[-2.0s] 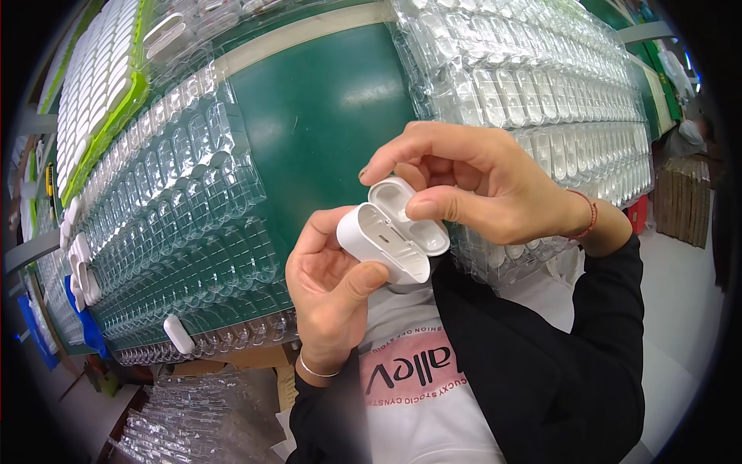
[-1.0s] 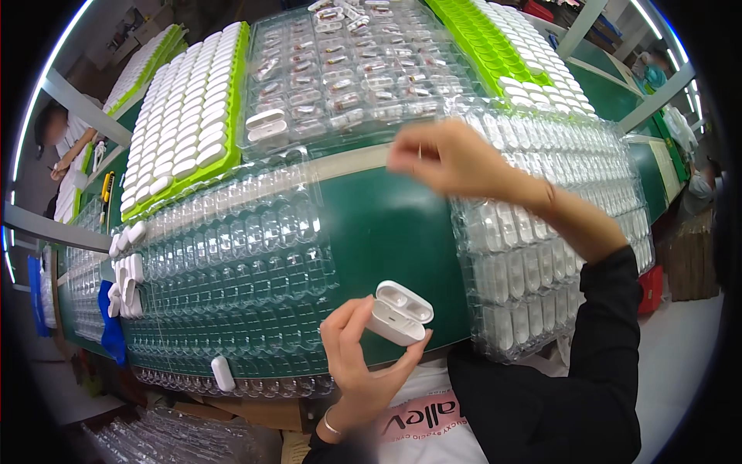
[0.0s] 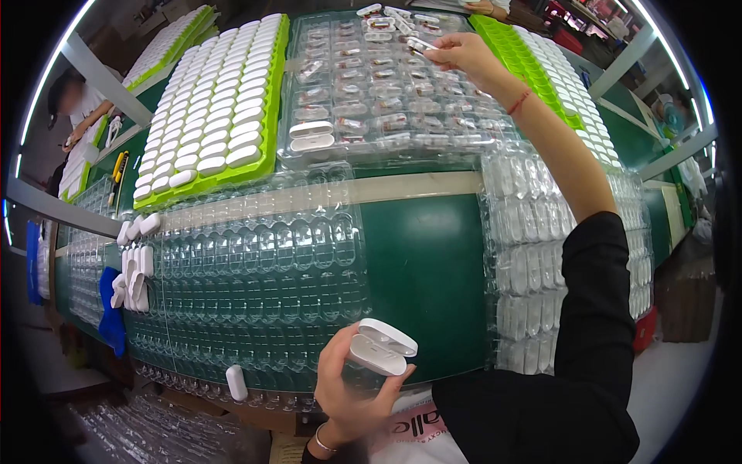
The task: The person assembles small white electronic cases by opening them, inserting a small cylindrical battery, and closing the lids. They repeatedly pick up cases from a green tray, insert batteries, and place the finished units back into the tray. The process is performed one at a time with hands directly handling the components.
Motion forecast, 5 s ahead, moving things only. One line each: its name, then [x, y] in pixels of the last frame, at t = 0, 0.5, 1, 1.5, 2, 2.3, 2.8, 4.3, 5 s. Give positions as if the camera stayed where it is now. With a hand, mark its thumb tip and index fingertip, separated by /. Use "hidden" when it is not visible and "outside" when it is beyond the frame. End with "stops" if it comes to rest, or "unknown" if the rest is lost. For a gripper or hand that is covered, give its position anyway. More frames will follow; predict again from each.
white earbud case with hinged lid: [381, 349] [434, 355] [447, 353] [457, 342] [445, 351] [448, 341] [437, 331] [330, 348] [330, 348]
white case insert with battery and red circuit board: [420, 46] [497, 249] [516, 278] [511, 288] [467, 339] [479, 324] [475, 312] [467, 324] [449, 358]
left hand: [402, 368]/[351, 332] [447, 372]/[412, 342] [456, 371]/[429, 339] [465, 360]/[437, 326] [459, 351]/[436, 328] [461, 350]/[434, 326] [446, 344]/[422, 317] [362, 357]/[316, 349] [433, 364]/[430, 347]
right hand: [424, 55]/[429, 55] [510, 266]/[508, 247] [529, 282]/[522, 271] [525, 303]/[512, 286] [489, 341]/[468, 328] [503, 317]/[471, 313] [503, 311]/[472, 300] [488, 327]/[460, 313] [461, 358]/[447, 346]

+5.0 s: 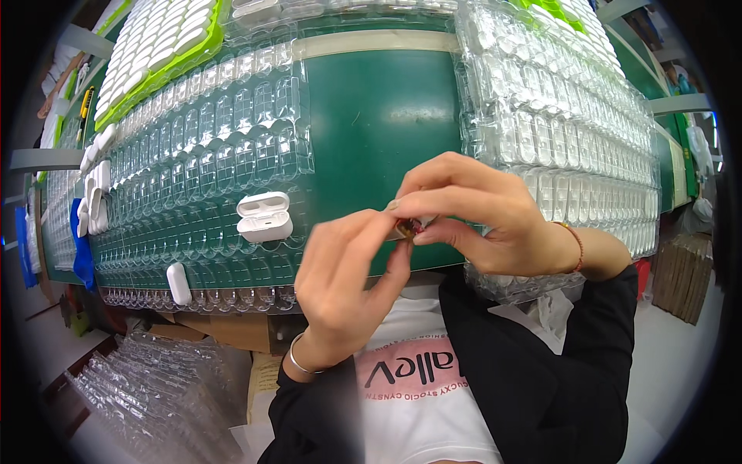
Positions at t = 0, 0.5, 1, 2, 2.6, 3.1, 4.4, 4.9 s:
white case insert with battery and red circuit board: [408, 225] [399, 236] [399, 263] [436, 227] [474, 199] [458, 213] [417, 210] [417, 224]
left hand: [390, 240]/[380, 204] [396, 245]/[398, 211] [401, 273]/[398, 240] [440, 235]/[428, 210] [481, 216]/[459, 185] [471, 225]/[448, 203] [429, 224]/[402, 197] [434, 239]/[401, 210]
right hand: [427, 228]/[398, 191] [419, 242]/[408, 213] [418, 273]/[408, 241] [447, 237]/[446, 204] [473, 194]/[477, 170] [460, 219]/[474, 203] [442, 214]/[430, 186] [442, 219]/[429, 196]

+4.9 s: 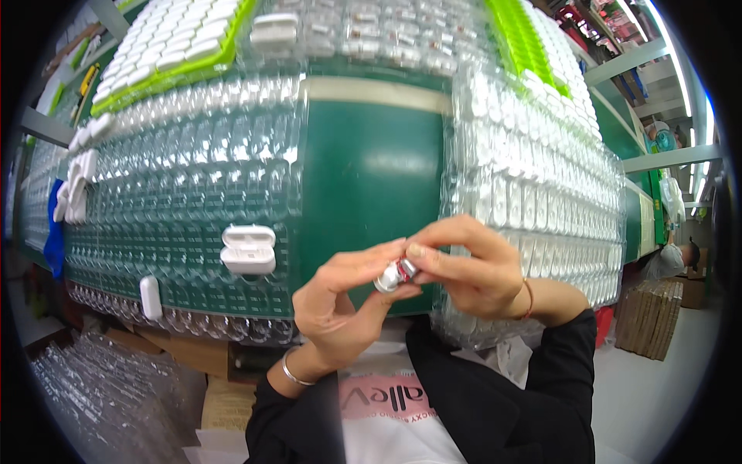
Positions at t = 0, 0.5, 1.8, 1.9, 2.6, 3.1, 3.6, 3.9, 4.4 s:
white case insert with battery and red circuit board: [397, 275] [400, 262] [418, 223] [415, 224] [407, 228] [413, 254] [392, 242] [370, 237] [373, 239]
left hand: [409, 288]/[384, 261] [404, 287]/[393, 244] outside outside unknown
right hand: [418, 271]/[412, 252] [427, 274]/[422, 263] [442, 222]/[433, 198] [439, 223]/[429, 197] [431, 230]/[418, 204] [417, 280]/[414, 216] [408, 262]/[399, 229] [388, 256]/[379, 227] [390, 257]/[382, 235]

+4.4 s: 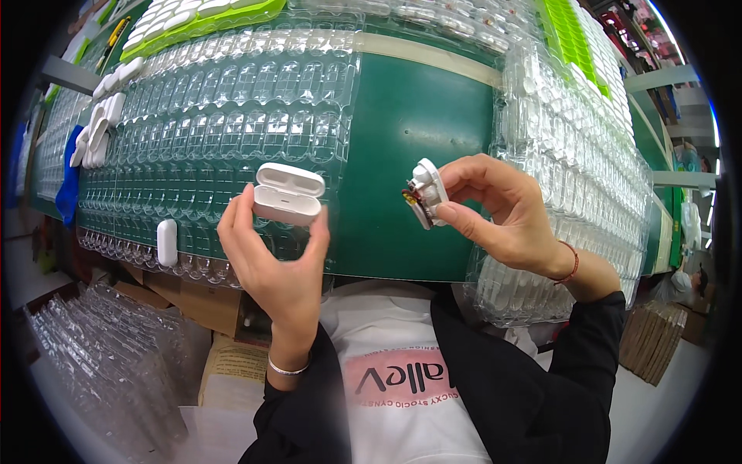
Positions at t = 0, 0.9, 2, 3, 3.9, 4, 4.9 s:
white earbud case with hinged lid: [288, 196] [415, 204] [423, 213] [413, 218] [404, 217] [404, 218] [398, 211]
white case insert with battery and red circuit board: [425, 194] [426, 187] [428, 196] [420, 203] [415, 199] [414, 199] [388, 204]
left hand: [317, 213]/[254, 185] [429, 224]/[398, 171] [434, 232]/[410, 183] [427, 238]/[399, 189] [422, 238]/[387, 184] [421, 238]/[387, 185] [410, 239]/[379, 187]
right hand: [441, 214]/[436, 190] [447, 210]/[449, 195] [450, 216]/[451, 205] [446, 217]/[448, 210] [436, 219]/[445, 211] [435, 220]/[445, 212] [429, 241]/[420, 222]

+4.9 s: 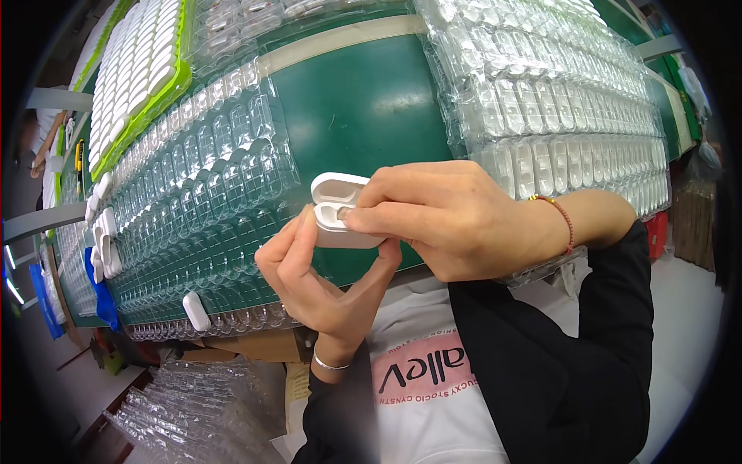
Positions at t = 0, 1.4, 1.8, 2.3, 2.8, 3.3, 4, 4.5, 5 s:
white earbud case with hinged lid: [344, 220] [373, 292] [371, 280] [358, 253] [357, 263] [348, 265] [336, 211] [344, 191] [316, 188]
white case insert with battery and red circuit board: [335, 216] hidden hidden [386, 247] hidden hidden hidden hidden [331, 182]
left hand: [384, 233]/[310, 210] [358, 299]/[350, 262] [363, 283]/[362, 260] [360, 271]/[356, 246] [354, 270]/[348, 244] [350, 277]/[348, 250] [345, 228]/[342, 211] [355, 200]/[349, 197] [302, 192]/[328, 183]
right hand: [395, 233]/[365, 224] [401, 292]/[392, 262] [396, 276]/[398, 259] [394, 276]/[379, 249] [382, 264]/[373, 249] [378, 257]/[367, 247] [349, 209]/[363, 225] [365, 184]/[363, 189] [339, 217]/[319, 198]

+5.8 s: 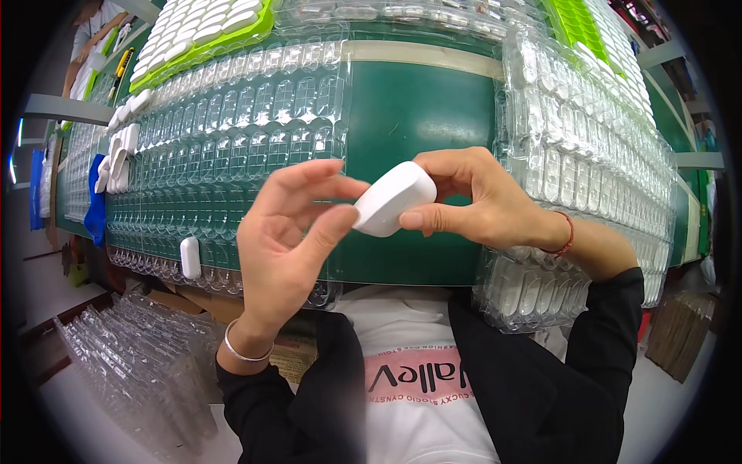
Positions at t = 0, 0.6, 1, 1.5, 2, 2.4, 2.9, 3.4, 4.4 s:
white earbud case with hinged lid: [394, 200] [393, 195] [380, 209] [556, 24] [612, 63] [617, 77] hidden hidden hidden
white lidless earbud case shell: [190, 258] [190, 258] [190, 258] [190, 258] [190, 258] [190, 258] [190, 258] [179, 244] [461, 275]
left hand: [349, 211]/[337, 162] [331, 211]/[341, 180] [368, 237]/[350, 178] [324, 227]/[315, 184] [322, 206]/[317, 175] [331, 204]/[329, 175] [130, 243]/[127, 230] [181, 251]/[165, 241] [457, 289]/[448, 246]
right hand: [404, 225]/[395, 205] [411, 228]/[395, 190] [396, 229]/[382, 192] [568, 34]/[559, 12] [619, 69]/[615, 58] [625, 82]/[619, 70] [607, 45]/[601, 38] [564, 104]/[558, 91] [617, 286]/[619, 283]

